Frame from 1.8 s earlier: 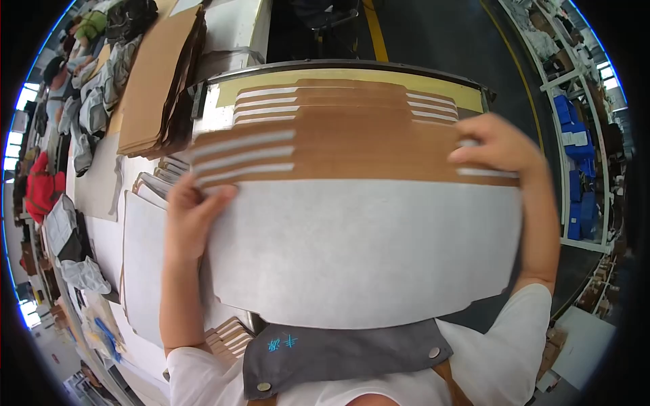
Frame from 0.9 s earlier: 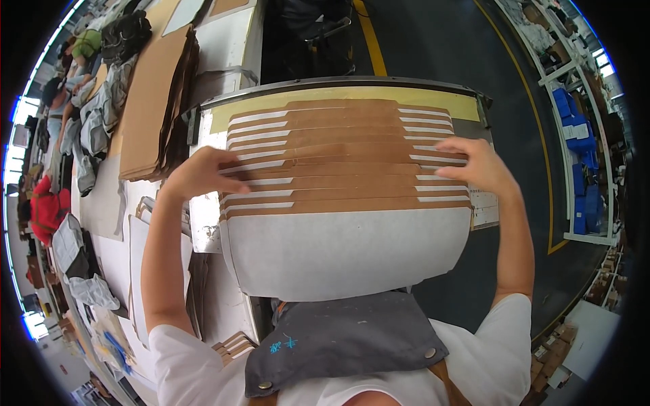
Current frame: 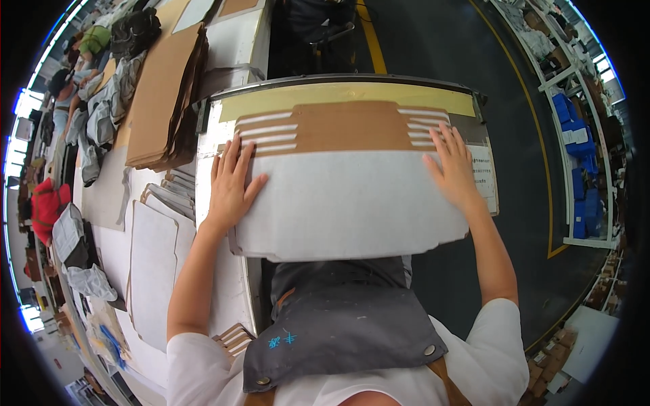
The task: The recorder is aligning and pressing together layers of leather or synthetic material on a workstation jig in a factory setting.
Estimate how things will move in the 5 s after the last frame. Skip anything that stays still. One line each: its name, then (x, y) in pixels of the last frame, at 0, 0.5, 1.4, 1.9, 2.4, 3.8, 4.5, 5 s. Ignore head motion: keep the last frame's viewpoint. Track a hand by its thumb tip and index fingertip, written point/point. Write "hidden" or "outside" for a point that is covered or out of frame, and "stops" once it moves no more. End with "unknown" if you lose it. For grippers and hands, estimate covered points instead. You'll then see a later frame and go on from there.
stack of white panels with brown edges: (347, 183) (343, 203) (347, 227) stops
white panel with brown edge: (347, 201) (345, 226) (348, 233) (351, 227) (349, 133) (342, 143) (349, 142) (350, 144)
left hand: (265, 177)/(249, 142) (316, 206)/(310, 166) (303, 219)/(300, 188) (271, 192)/(273, 190) (325, 152)/(324, 119) (326, 147)/(320, 110) (320, 149)/(314, 112) unknown
right hand: (424, 160)/(433, 131) (389, 194)/(389, 163) (442, 245)/(437, 241) (460, 206)/(476, 177) (412, 110)/(406, 89) (401, 134)/(395, 107) (400, 135)/(402, 104) (398, 134)/(408, 103)

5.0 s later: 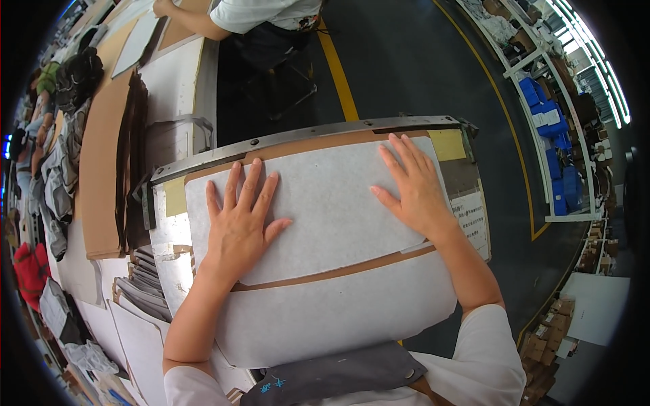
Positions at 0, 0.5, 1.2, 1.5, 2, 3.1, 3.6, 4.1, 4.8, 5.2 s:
white panel with brown edge: (320, 208) (310, 209) (314, 205) (315, 203) (314, 202) (317, 199) (157, 344) (145, 352) stops
white panel with brown edge: hidden hidden hidden hidden hidden hidden (289, 322) (303, 311) (319, 287) (312, 203)
right hand: (375, 188)/(385, 149) (384, 188)/(387, 149) (376, 182)/(376, 147) (374, 180)/(376, 145) (379, 178)/(381, 145) (427, 153)/(436, 152) (161, 280)/(172, 272) (324, 269)/(317, 244) (420, 192)/(422, 179) (368, 186)/(361, 155)

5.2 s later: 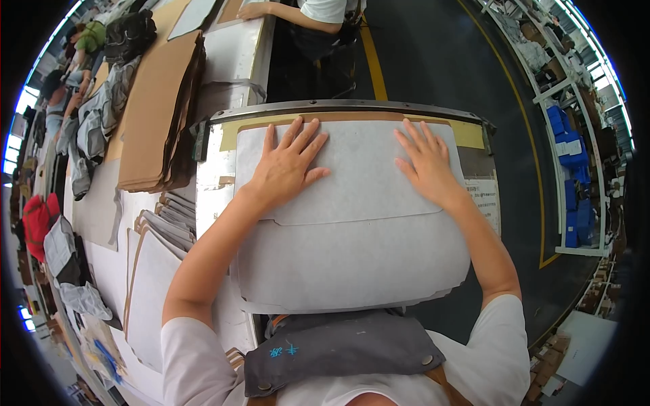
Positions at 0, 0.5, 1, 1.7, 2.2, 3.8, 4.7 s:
white panel with brown edge: (350, 167) (348, 165) (349, 165) (347, 165) (346, 167) (159, 311) (284, 278)
right hand: (400, 163)/(397, 135) (402, 156)/(403, 129) (399, 157)/(398, 129) (400, 156)/(402, 128) (400, 158)/(404, 130) (213, 192)/(201, 148) (284, 241)/(266, 226)

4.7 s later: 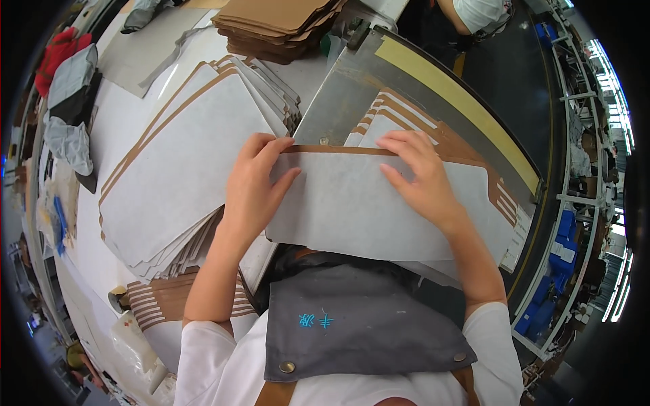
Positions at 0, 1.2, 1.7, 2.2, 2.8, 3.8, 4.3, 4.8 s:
white panel with brown edge: (371, 203) (378, 205) (404, 205) (405, 205) (400, 202) (196, 185) (199, 172) (183, 163)
left hand: (293, 171)/(290, 138) (332, 157)/(326, 157) (314, 151)/(303, 155) (311, 151)/(301, 156) (265, 171)/(263, 155) (80, 217)/(80, 213) (169, 144)/(163, 131) (153, 140)/(148, 129)
right hand: (386, 168)/(383, 144) (357, 162)/(360, 159) (457, 174)/(456, 164) (447, 166)/(450, 167) (483, 171)/(482, 170) (280, 95)/(300, 109) (252, 93)/(258, 78) (253, 55)/(248, 39)

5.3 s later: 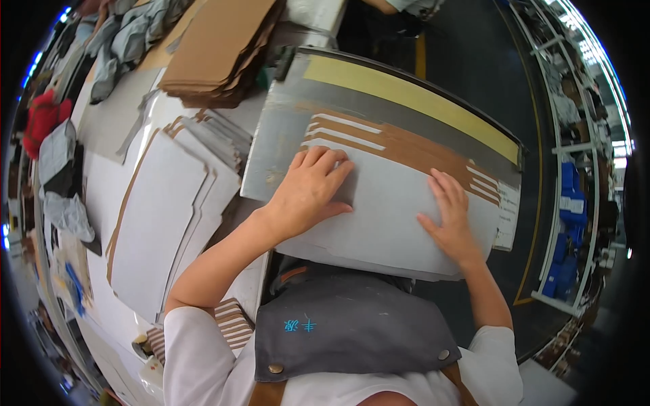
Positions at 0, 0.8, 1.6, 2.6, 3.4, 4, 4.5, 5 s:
white panel with brown edge: (384, 208) (423, 197) (411, 142) (406, 142) (407, 150) (412, 144) (410, 146) (406, 149)
left hand: (341, 204)/(351, 164) (367, 146)/(366, 134) (392, 138)/(400, 104) (389, 133)/(387, 96) unknown
right hand: (424, 213)/(432, 181) (483, 181)/(487, 175) unknown

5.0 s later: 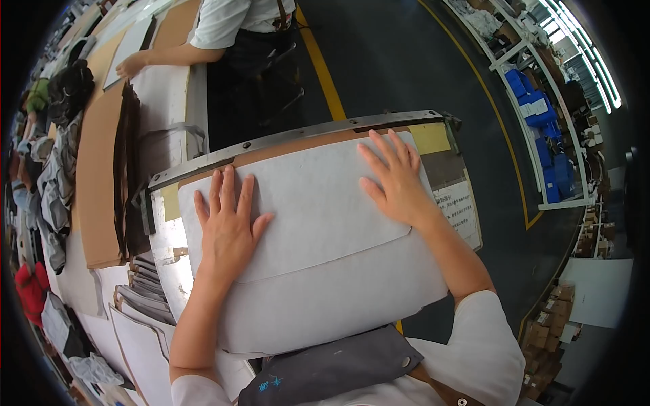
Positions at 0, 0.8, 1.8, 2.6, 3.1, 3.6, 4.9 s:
white panel with brown edge: (305, 208) (307, 201) (294, 193) (154, 364) stops
white panel with brown edge: hidden hidden hidden (281, 290) (307, 283) (291, 264) (298, 206)
right hand: (364, 181)/(363, 148) (371, 175)/(370, 146) (402, 138)/(409, 140) (243, 247)/(233, 233) (325, 252)/(321, 216) (403, 179)/(410, 164) (352, 184)/(347, 152)

